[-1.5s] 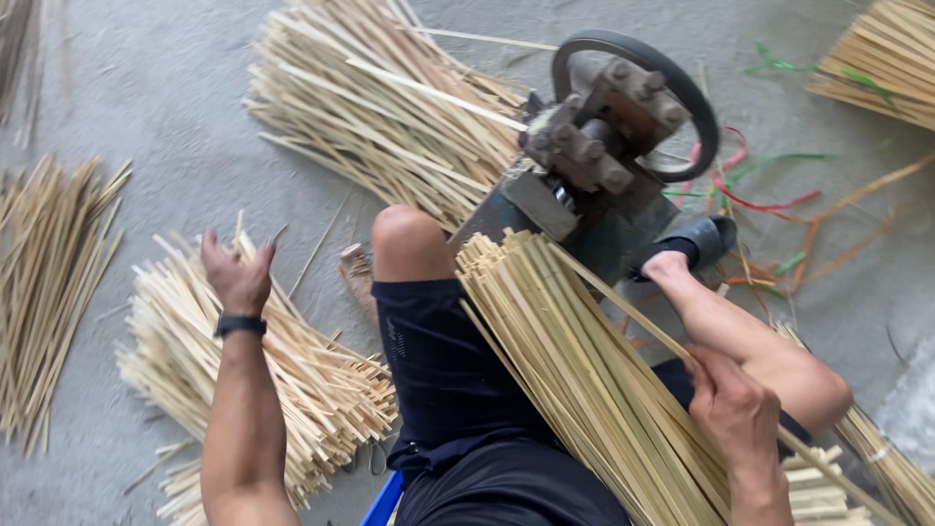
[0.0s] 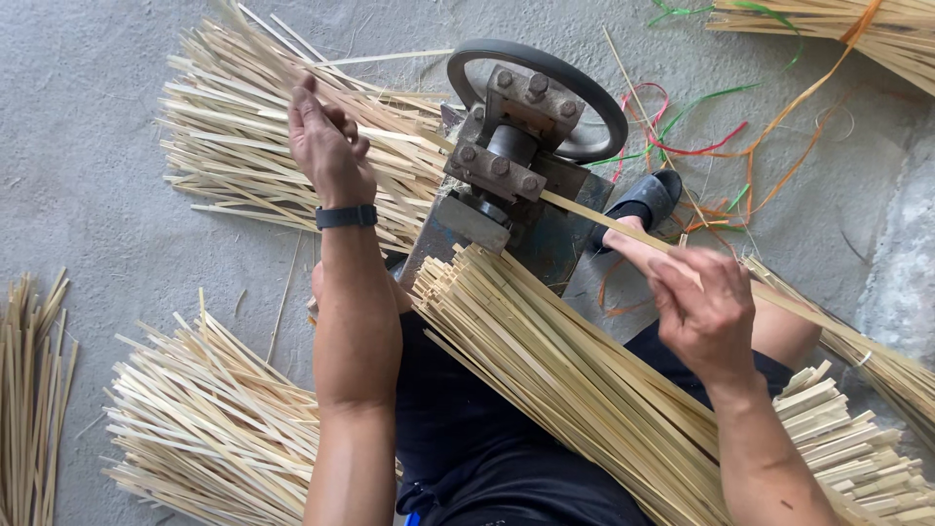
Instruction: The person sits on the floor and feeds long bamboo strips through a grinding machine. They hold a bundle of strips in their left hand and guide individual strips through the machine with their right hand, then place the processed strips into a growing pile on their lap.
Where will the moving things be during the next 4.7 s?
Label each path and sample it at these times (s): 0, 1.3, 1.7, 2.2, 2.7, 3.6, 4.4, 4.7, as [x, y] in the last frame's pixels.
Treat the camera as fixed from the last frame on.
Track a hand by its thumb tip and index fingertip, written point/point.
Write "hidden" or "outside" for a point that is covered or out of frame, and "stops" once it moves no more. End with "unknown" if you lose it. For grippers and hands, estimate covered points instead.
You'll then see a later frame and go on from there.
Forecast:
small bunch of bamboo strips: [278, 66] [350, 88] [374, 91] [372, 86] [302, 71] [358, 61] stops
large bundle of bamboo strips: [592, 392] [592, 392] [596, 389] [646, 374] stops
bamboo strip: hidden [453, 149] [321, 94] hidden hidden hidden hidden hidden
bamboo strip: hidden hidden hidden hidden hidden hidden [452, 138] [286, 44]
left hand: [304, 88]/[317, 79] [377, 88]/[396, 101] [390, 80]/[408, 89] [386, 76]/[399, 83] [317, 75]/[343, 69] [391, 85]/[404, 90] [385, 83]/[392, 92] [380, 81]/[395, 91]
right hand: [654, 282]/[655, 263] [628, 361]/[628, 342] [594, 417]/[587, 342] [655, 315]/[663, 296] [736, 280]/[741, 272] [666, 294]/[664, 289] [659, 293]/[664, 280] [710, 288]/[717, 270]

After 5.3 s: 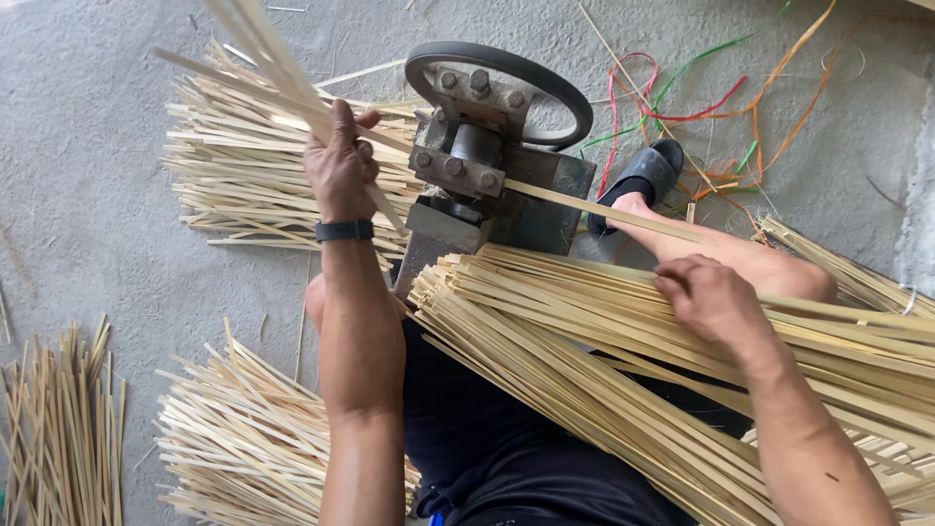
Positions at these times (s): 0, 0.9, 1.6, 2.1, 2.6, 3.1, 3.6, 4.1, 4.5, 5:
small bunch of bamboo strips: [299, 99] [302, 101] [289, 100] [304, 102] [306, 97] [280, 100] [316, 95] [225, 94] [281, 103] [311, 95]
bamboo strip: hidden [684, 236] [204, 71] hidden hidden hidden hidden hidden hidden hidden
bamboo strip: hidden hidden [726, 264] [664, 229] [262, 76] hidden hidden hidden hidden hidden
bamboo strip: hidden hidden hidden hidden [713, 253] [666, 228] [272, 83] hidden hidden hidden
bamboo strip: hidden hidden hidden hidden hidden hidden hidden hidden [716, 247] [393, 134]
left hand: [336, 103]/[346, 115] [339, 95]/[341, 101] [307, 100]/[331, 105] [349, 105]/[355, 112] [330, 95]/[348, 106] [316, 103]/[328, 114] [346, 99]/[359, 110] [269, 112]/[299, 115] [328, 111]/[335, 117] [346, 103]/[358, 115]
right hand: [660, 281]/[659, 271] [675, 254]/[668, 236] [735, 266]/[737, 261] [632, 260]/[631, 247] [692, 249]/[691, 237] [637, 255]/[640, 242] [670, 288]/[673, 283] [700, 309]/[698, 289] [727, 257]/[731, 247] [669, 283]/[670, 275]

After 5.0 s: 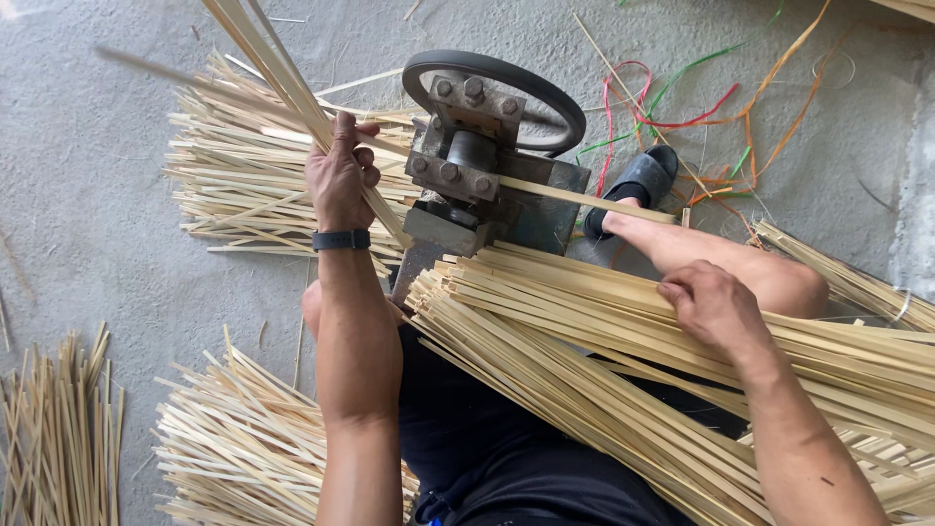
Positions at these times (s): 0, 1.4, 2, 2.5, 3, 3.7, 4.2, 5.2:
small bunch of bamboo strips: [307, 110] [259, 107] [295, 110] [260, 103] [272, 111] [297, 115] [229, 119] [291, 109]
bamboo strip: hidden [702, 248] [347, 135] [174, 83] hidden hidden hidden hidden
bamboo strip: hidden hidden hidden hidden [703, 254] [260, 100] hidden hidden
bamboo strip: hidden hidden hidden hidden hidden [709, 290] [740, 267] hidden
left hand: [341, 116]/[352, 128] [290, 118]/[312, 124] [332, 114]/[340, 122] [302, 113]/[310, 121] [316, 113]/[321, 121] [331, 117]/[342, 125] [276, 129]/[300, 135] [355, 126]/[341, 126]
right hand: [661, 288]/[662, 280] [689, 254]/[694, 238] [658, 296]/[658, 288] [681, 312]/[681, 298] [692, 245]/[695, 238] [703, 286]/[711, 275] [805, 265]/[812, 274] [682, 261]/[698, 243]

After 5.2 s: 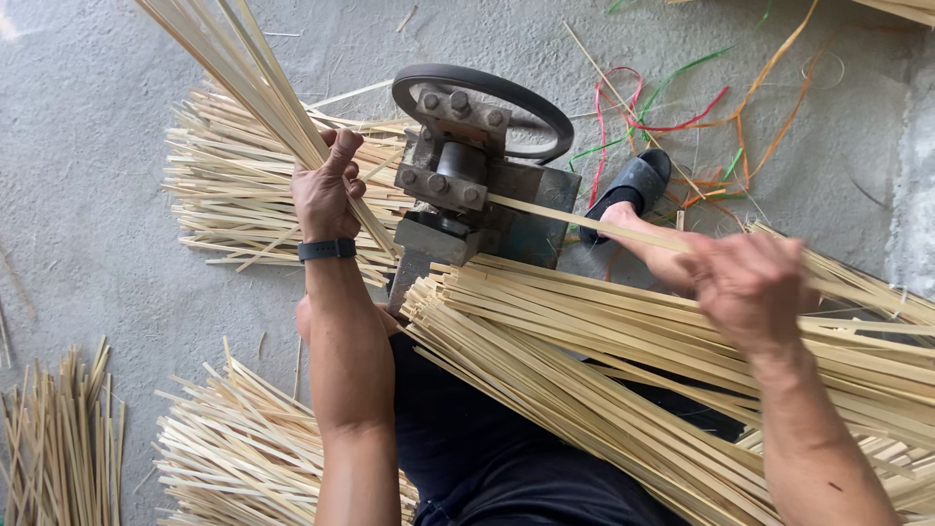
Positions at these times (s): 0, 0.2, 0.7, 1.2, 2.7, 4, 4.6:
small bunch of bamboo strips: [285, 117] [289, 116] [281, 117] [244, 116] [311, 122] [236, 107] [297, 118]
bamboo strip: [687, 248] [582, 223] [197, 99] hidden hidden hidden hidden
bamboo strip: hidden hidden [729, 267] [544, 207] hidden hidden hidden
bamboo strip: hidden hidden hidden hidden hidden [685, 256] [254, 112]
left hand: [349, 133]/[335, 133] [346, 133]/[341, 134] [326, 129]/[330, 136] [312, 134]/[311, 138] [333, 118]/[346, 122] [278, 119]/[296, 133] [331, 122]/[334, 126]
right hand: [675, 259]/[690, 241] [641, 284]/[643, 277] [719, 260]/[727, 258] [633, 288]/[633, 272] [703, 287]/[709, 278] [645, 256]/[649, 238] [685, 297]/[689, 291]

